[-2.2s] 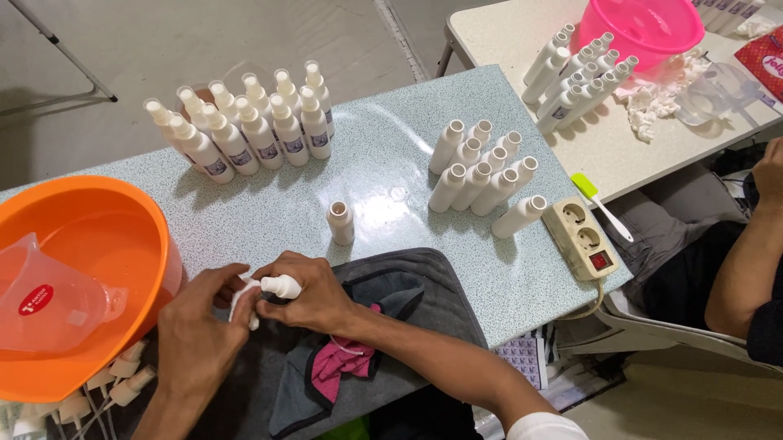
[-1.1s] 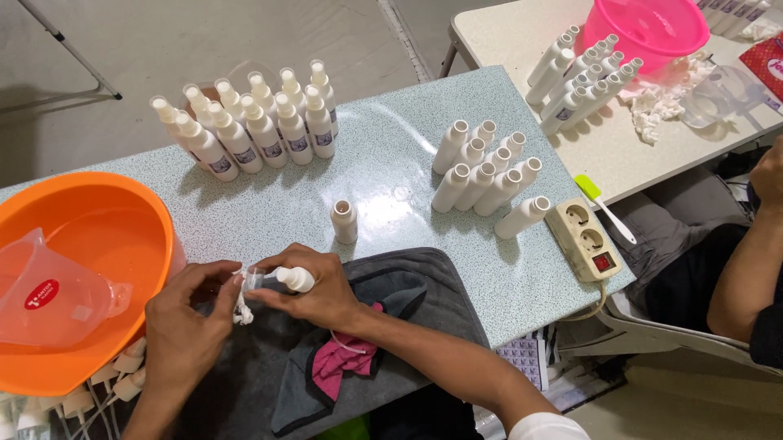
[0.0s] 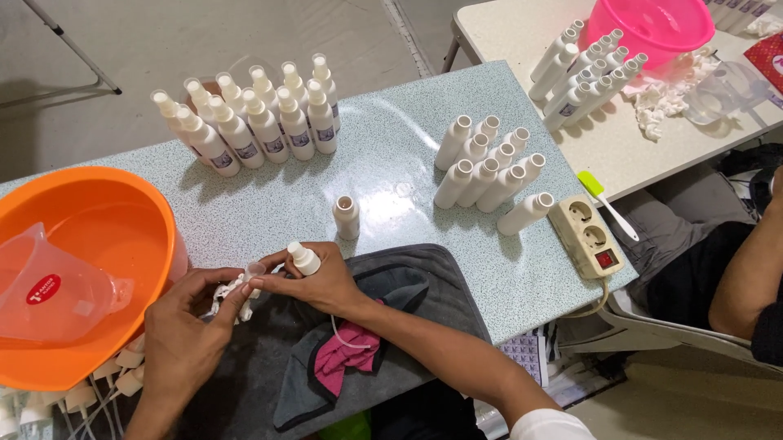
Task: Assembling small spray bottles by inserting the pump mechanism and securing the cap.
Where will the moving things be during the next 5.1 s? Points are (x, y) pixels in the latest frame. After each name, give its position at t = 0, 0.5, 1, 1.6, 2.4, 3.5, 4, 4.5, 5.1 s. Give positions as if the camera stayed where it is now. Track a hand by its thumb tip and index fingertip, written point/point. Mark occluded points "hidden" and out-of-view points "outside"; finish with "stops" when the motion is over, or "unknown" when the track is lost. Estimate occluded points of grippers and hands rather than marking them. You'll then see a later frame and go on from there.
crumpled white tissue: (232, 298) (240, 301) (241, 302) (240, 297) (234, 295) (253, 309) (234, 291) (216, 298) (236, 297)
small clear plastic cap: (256, 270) (257, 274) hidden hidden (274, 272) (261, 276) (259, 274) (248, 274) (256, 268)
left hand: (247, 285)/(243, 278) (248, 289)/(246, 280) (236, 288)/(237, 284) (239, 280)/(233, 272) (237, 271)/(238, 259) (254, 291)/(254, 271) (245, 288)/(236, 259) (228, 291)/(223, 266) (252, 297)/(244, 278)
right hand: (257, 279)/(258, 266) (256, 275)/(300, 285) (258, 280)/(301, 280) (266, 281)/(302, 277) (282, 271)/(313, 266) (264, 277)/(301, 271) (263, 267)/(287, 264) (255, 266)/(286, 272) (262, 264)/(295, 270)

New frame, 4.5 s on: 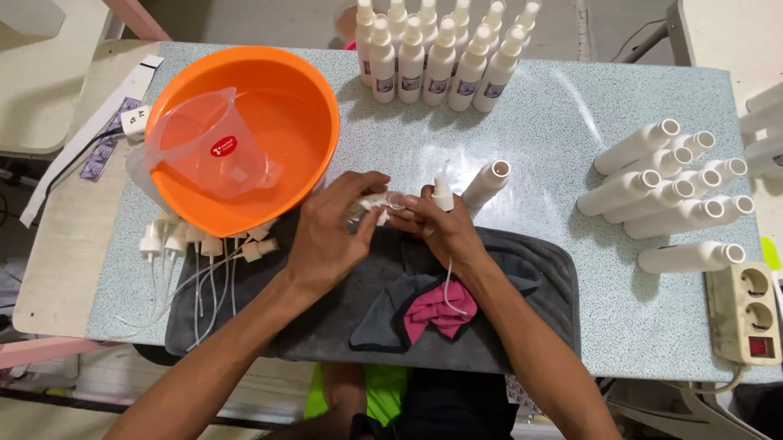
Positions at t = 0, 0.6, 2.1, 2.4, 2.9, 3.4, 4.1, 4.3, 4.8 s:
white spray pump with dip tube: (442, 197) (445, 197) (426, 212) (432, 202) (439, 192) (456, 191) (440, 180) (438, 188) (425, 207)
crumpled white tissue: (371, 209) (387, 216) (377, 229) (375, 220) (366, 211) (385, 188) (397, 197) (395, 200) (400, 187)
small clear plastic cap: (394, 199) (398, 196) hidden hidden (397, 204) (417, 185) hidden hidden hidden
left hand: (380, 208)/(390, 182) (399, 222)/(401, 202) (383, 225)/(387, 218) (383, 218)/(394, 205) (391, 213)/(388, 195) (404, 188)/(394, 174) (397, 206)/(401, 185) (386, 205)/(397, 185) (398, 194)/(397, 176)
right hand: (404, 194)/(427, 212) (406, 194)/(431, 213) (391, 216)/(417, 229) (394, 209)/(420, 219) (405, 189)/(420, 203) (437, 172)/(415, 179) (427, 171)/(415, 199) (415, 188)/(413, 198) (397, 218)/(397, 220)

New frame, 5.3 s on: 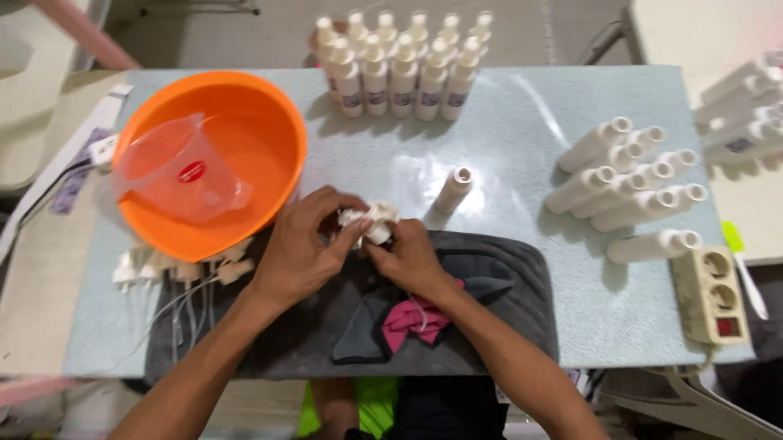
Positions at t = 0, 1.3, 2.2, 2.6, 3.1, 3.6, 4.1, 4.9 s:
white spray pump with dip tube: (382, 232) (374, 242) (372, 244) (368, 242) (383, 221) (383, 226) (379, 245) (387, 237)
crumpled white tissue: (369, 221) (366, 224) (364, 223) (353, 219) (310, 216) (329, 208) (369, 231) (371, 222)
left hand: (367, 224)/(366, 210) (362, 220)/(334, 244) (359, 221)/(336, 258) (352, 206)/(335, 248) (316, 207)/(338, 197) (334, 213)/(345, 194) (367, 237)/(380, 220) (355, 214)/(387, 208)
right hand: (361, 239)/(370, 242) (361, 251)/(356, 238) (362, 252)/(346, 247) (356, 254)/(338, 227) (362, 234)/(354, 199) (357, 245)/(357, 221) (355, 257)/(353, 266) (395, 219)/(366, 250)

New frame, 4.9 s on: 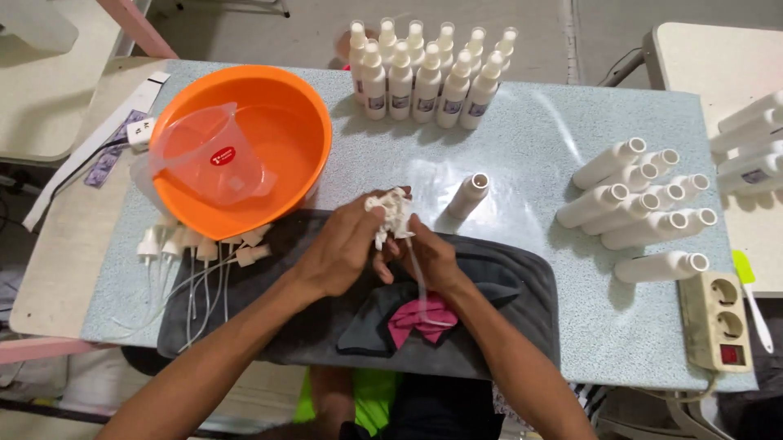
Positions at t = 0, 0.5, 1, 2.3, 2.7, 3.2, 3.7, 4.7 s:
white spray pump with dip tube: (403, 231) (399, 234) (397, 232) (391, 222) (395, 213) (378, 236) (376, 239) (368, 249)
crumpled white tissue: (390, 213) (394, 217) (348, 194) (381, 214) (352, 177) (380, 226) (372, 227) (345, 249)
left hand: (377, 203)/(406, 201) (396, 210)/(396, 241) (352, 192)/(381, 177) (371, 210)/(414, 178) (347, 187)/(368, 151) (376, 223)/(380, 221) (357, 235)/(360, 228) (352, 239)/(333, 260)
right hand: (411, 215)/(381, 242) (380, 247)/(366, 264) (372, 246)/(362, 244) (382, 229)/(368, 223) (382, 225)/(378, 226) (368, 249)/(367, 247) (371, 253)/(364, 255) (366, 262)/(361, 270)

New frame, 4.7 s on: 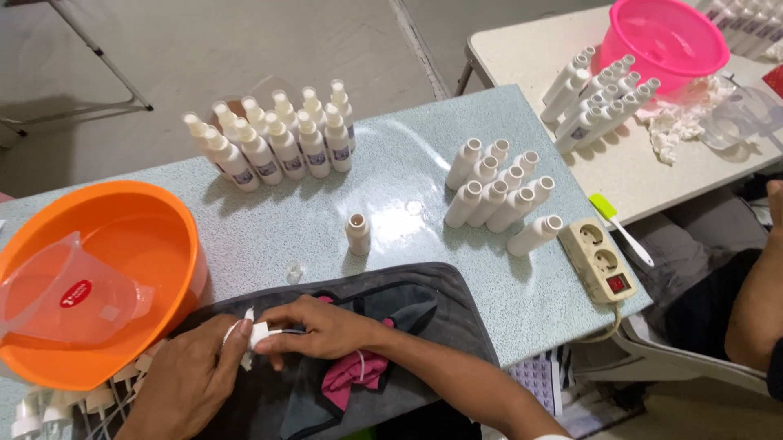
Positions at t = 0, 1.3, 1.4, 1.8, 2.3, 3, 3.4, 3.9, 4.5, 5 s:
white spray pump with dip tube: (258, 334) (271, 329) (268, 326) (273, 310) (276, 304) (322, 239) (315, 244) (273, 287) (255, 328) (260, 314)
crumpled white tissue: (245, 339) (255, 333) (257, 329) (250, 316) (239, 308) hidden hidden (195, 320) (201, 325) (206, 328)
small clear plastic cap: (294, 274) (294, 274) (294, 274) (294, 274) (294, 274) (294, 274) (296, 277) (243, 295) (252, 328) (253, 310)
left hand: (247, 327)/(237, 355) (256, 346)/(255, 328) (262, 342)/(240, 337) (257, 325)/(241, 320) (238, 311)/(245, 315) (292, 285)/(281, 258) (297, 283)/(290, 273) (248, 312)/(230, 295) (260, 346)/(240, 329) (244, 324)/(240, 306)
right hand: (258, 349)/(260, 357) (268, 323)/(285, 354) (267, 322)/(281, 351) (278, 300)/(278, 330) (283, 301)/(267, 316) (338, 228)/(306, 262) (332, 234)/(299, 262) (271, 303)/(261, 291) (257, 338)/(240, 317) (261, 322)/(254, 326)

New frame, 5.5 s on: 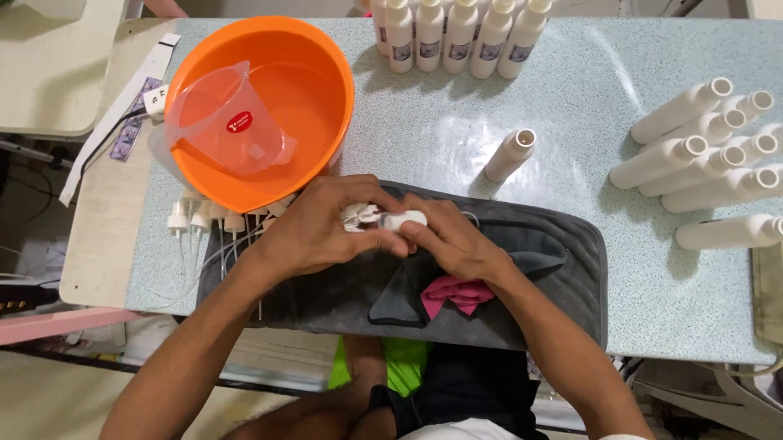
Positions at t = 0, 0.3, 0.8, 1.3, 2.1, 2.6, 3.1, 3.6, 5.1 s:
white spray pump with dip tube: (410, 221) (406, 238) (410, 234) (410, 244) (420, 234) (421, 227) (418, 152) (450, 143) (541, 116)
crumpled white tissue: (360, 216) hidden hidden hidden (401, 180) (377, 251) (338, 182) (388, 160) (529, 103)
small clear plastic cap: (390, 221) hidden hidden hidden (404, 235) (401, 230) (388, 160) (428, 146) hidden
left hand: (406, 247)/(405, 216) (426, 184)/(444, 207) (448, 187)/(450, 214) (440, 186)/(459, 228) (434, 176)/(431, 161) (428, 248)/(434, 205) (416, 163)/(402, 137) (449, 150)/(439, 127) (536, 123)/(550, 101)
right hand: (405, 219)/(404, 233) (394, 250)/(397, 243) (385, 242)/(393, 216) (391, 259)/(403, 244) (396, 245)/(411, 218) (387, 242)/(424, 184) (485, 338)/(500, 309) (506, 335)/(514, 314) (490, 175)/(539, 102)

